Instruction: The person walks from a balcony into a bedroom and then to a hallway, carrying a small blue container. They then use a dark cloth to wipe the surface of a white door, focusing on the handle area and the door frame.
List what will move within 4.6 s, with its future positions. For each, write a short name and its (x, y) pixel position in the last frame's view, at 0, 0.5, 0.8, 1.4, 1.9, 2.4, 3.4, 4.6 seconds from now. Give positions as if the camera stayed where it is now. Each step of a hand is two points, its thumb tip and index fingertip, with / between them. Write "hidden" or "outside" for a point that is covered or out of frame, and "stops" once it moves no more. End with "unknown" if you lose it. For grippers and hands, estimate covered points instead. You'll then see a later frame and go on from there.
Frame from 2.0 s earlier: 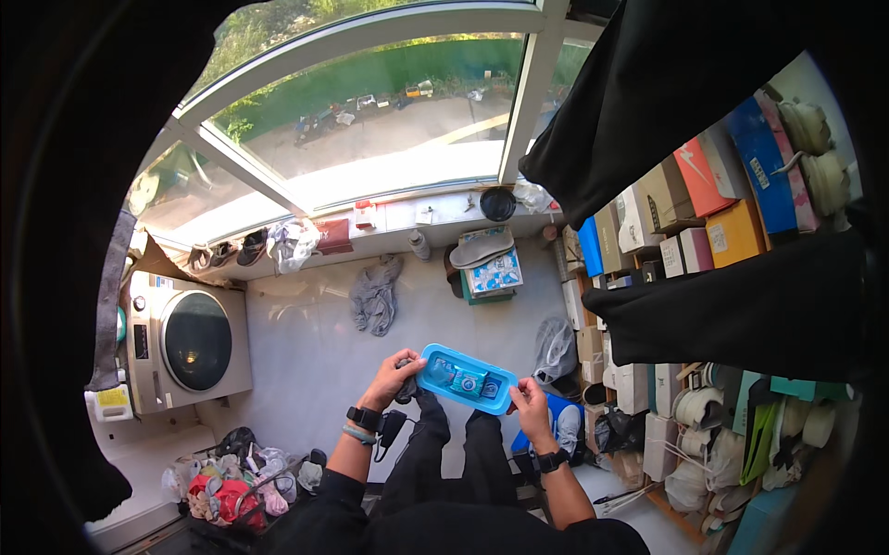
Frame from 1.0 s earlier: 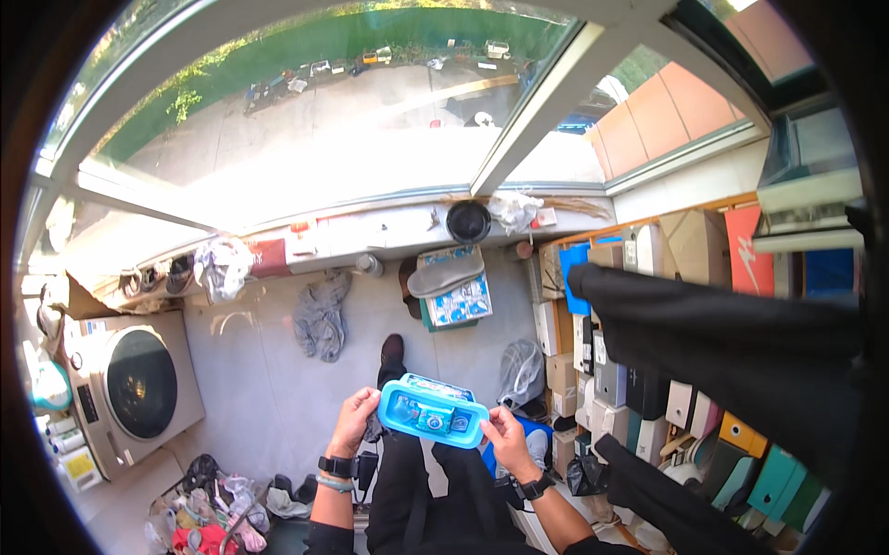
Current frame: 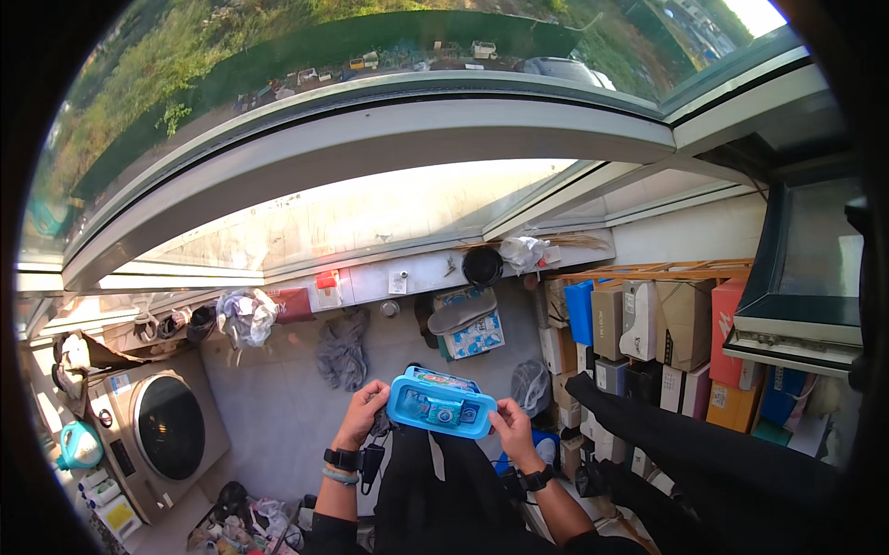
blue plastic container: (442, 404) (466, 376) (470, 355) (541, 333) (578, 322) (582, 324) (559, 349) (562, 346)
dark cloth: (379, 422) (397, 388) (388, 347) (435, 297) (412, 242) (452, 161) (475, 288) (445, 285)
left hand: (388, 388)/(391, 397) (413, 352)/(416, 362) (416, 311)/(417, 324) (457, 269)/(454, 257) (420, 272)/(424, 214) (429, 207)/(459, 127) (470, 273)/(490, 255) (463, 281)/(476, 276)
right hand: (491, 413)/(490, 411) (517, 389)/(516, 389) (516, 381)/(523, 378) (590, 375)/(596, 362) (614, 372)/(619, 350) (617, 371)/(622, 352) (604, 390)/(610, 371) (606, 391)/(613, 373)

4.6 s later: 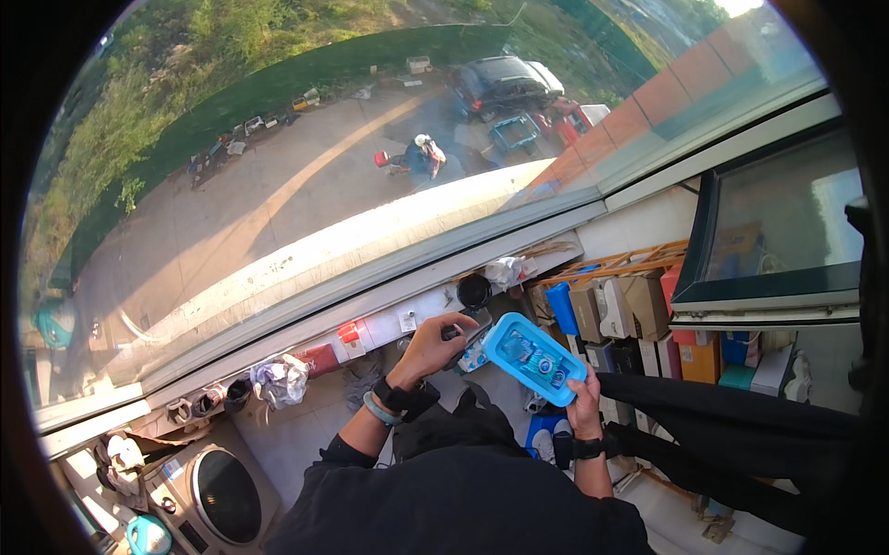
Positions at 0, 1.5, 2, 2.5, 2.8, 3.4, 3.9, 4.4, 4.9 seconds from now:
blue plastic container: (535, 358) (514, 373) (501, 378) (495, 384) (503, 401) (525, 493) (539, 513) (560, 495) (575, 502)
dark cloth: (453, 343) (440, 371) (434, 372) (428, 375) (445, 384) (492, 477) (525, 496) (543, 482) (549, 518)
left hand: (464, 337)/(471, 331) (465, 356)/(469, 351) (458, 365)/(460, 355) (451, 369)/(454, 360) (466, 384)/(466, 375) (510, 477)/(508, 470) (534, 500)/(535, 492) (555, 482)/(551, 476) (560, 508)/(556, 504)
right hand: (570, 379)/(573, 366) (551, 387)/(560, 382) (539, 390)/(547, 388) (538, 395)/(539, 394) (541, 417)/(541, 416) (542, 509)/(543, 504) (542, 527)/(545, 526) (565, 506)/(567, 504) (585, 502)/(589, 497)

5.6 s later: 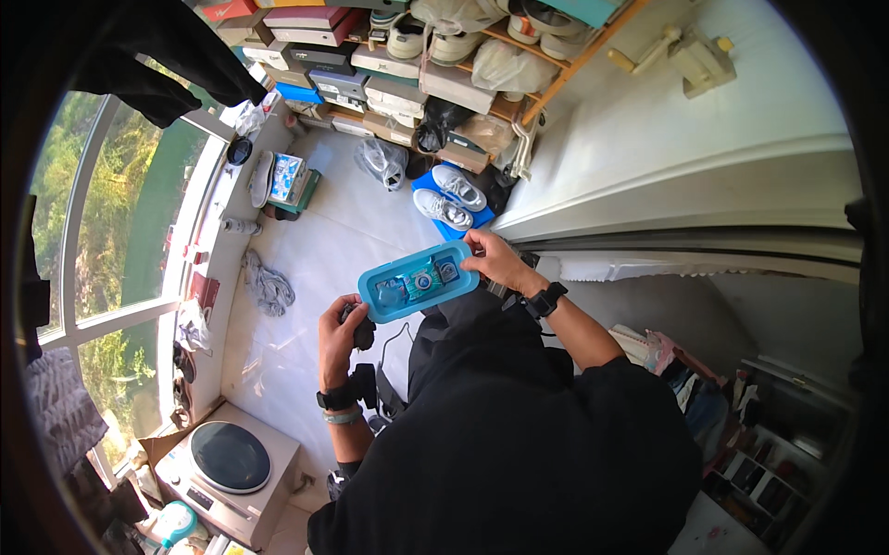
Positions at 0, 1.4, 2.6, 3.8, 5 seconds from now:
blue plastic container: (418, 280) (682, 330) (779, 301) (808, 359) (803, 410)
dark cloth: (360, 327) (655, 330) (784, 269) (815, 338) (809, 400)
left hand: (365, 306)/(366, 303) (667, 319)/(663, 317) (787, 276)/(783, 275) (816, 344)/(813, 344) (808, 407)/(805, 406)
right hand: (461, 268)/(465, 259) (693, 340)/(694, 337) (772, 323)/(772, 325) (803, 371)/(802, 373) (800, 412)/(799, 413)

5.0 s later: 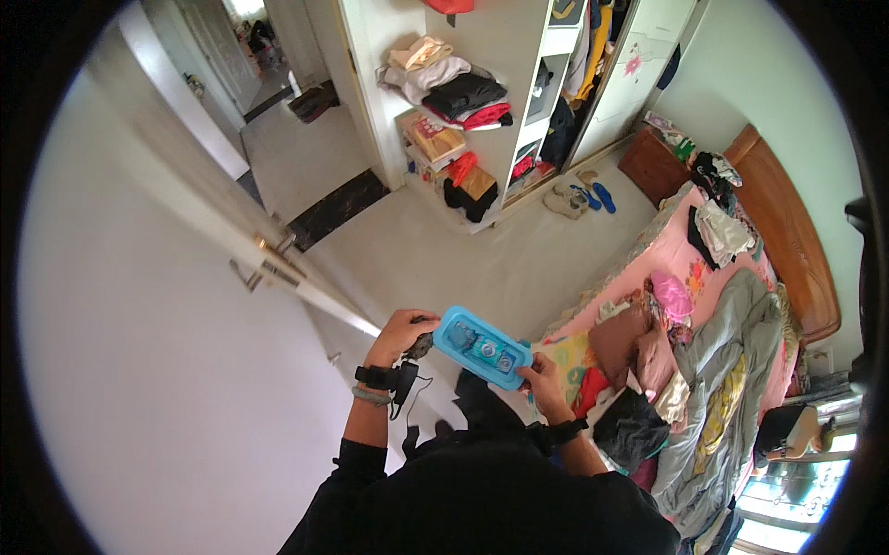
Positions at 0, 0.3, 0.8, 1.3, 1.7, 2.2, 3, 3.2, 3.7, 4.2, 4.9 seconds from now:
blue plastic container: (482, 347) (447, 240) (351, 152) (285, 121) (258, 104) (257, 78) (220, 82) (212, 88) (201, 101) stops
dark cloth: (418, 344) (387, 239) (309, 163) (255, 133) (235, 112) (236, 87) (213, 86) (210, 89) (208, 95) (207, 97) (210, 89)
left hand: (437, 322)/(438, 323) (400, 215)/(402, 218) (312, 146)/(315, 151) (256, 122)/(259, 126) (234, 105)/(237, 108) (237, 82)/(239, 83) (211, 84)/(212, 86) (206, 88)/(206, 91) (203, 96)/(201, 102) (202, 98)/(200, 105) (205, 90)/(208, 91)
right hand: (516, 368)/(521, 364) (482, 252)/(487, 249) (377, 143)/(381, 141) (302, 105)/(306, 104) (273, 90)/(276, 88) (268, 68)/(271, 67) (223, 72)/(223, 73) (215, 78)/(214, 81) (200, 92)/(199, 96) (203, 91)/(200, 96) (208, 92)/(207, 95)

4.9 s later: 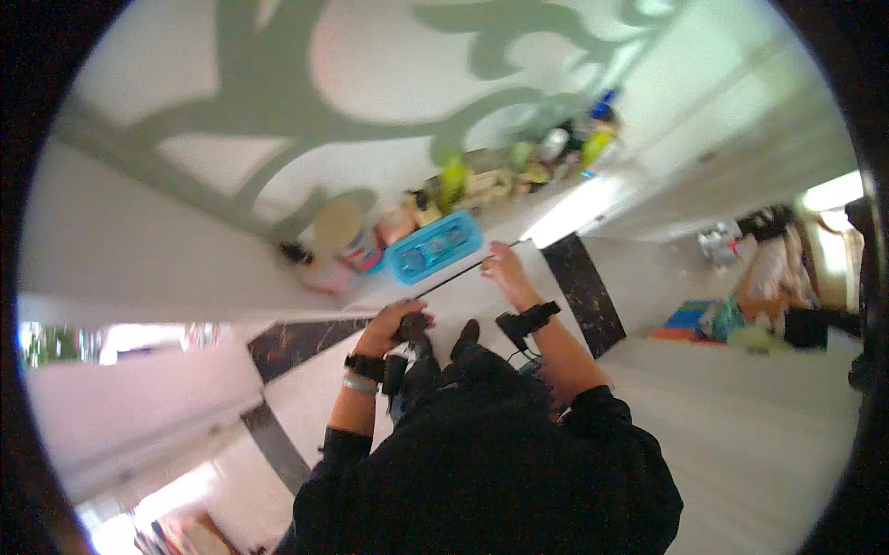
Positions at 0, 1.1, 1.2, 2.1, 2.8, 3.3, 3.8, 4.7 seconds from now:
dark cloth: (413, 327) (655, 471) (661, 478) outside outside outside outside outside
left hand: (417, 304)/(423, 307) (661, 471)/(665, 463) (667, 480)/(671, 472) outside outside outside outside outside
right hand: (481, 260)/(480, 250) (651, 479)/(654, 477) (654, 486)/(658, 483) outside (625, 553)/(619, 550) outside/(619, 551) outside/(616, 550) outside/(612, 554)

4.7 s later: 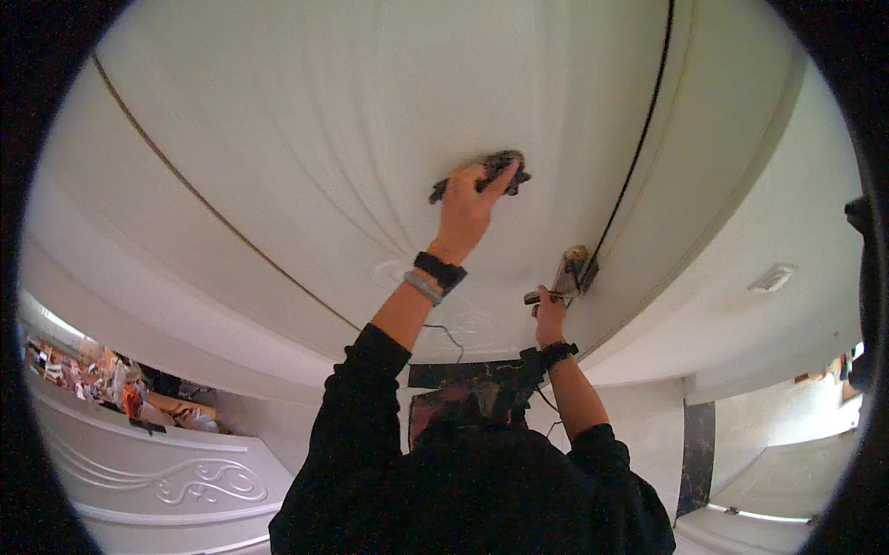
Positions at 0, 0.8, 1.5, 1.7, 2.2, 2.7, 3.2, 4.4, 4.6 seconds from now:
dark cloth: (489, 175) (567, 208) (564, 219) (577, 191) (516, 260) (516, 259) (517, 265) (517, 217) (483, 165)
left hand: (491, 183)/(511, 159) (565, 218)/(577, 196) (558, 231)/(581, 212) (565, 206)/(587, 186) (508, 263)/(530, 250) (510, 266)/(528, 251) (512, 262)/(522, 252) (512, 220)/(515, 212) (471, 182)/(482, 167)
right hand: (541, 286)/(543, 298) (535, 284)/(533, 291) (528, 279)/(524, 290) (527, 280)/(523, 291) (528, 283)/(526, 294) stops

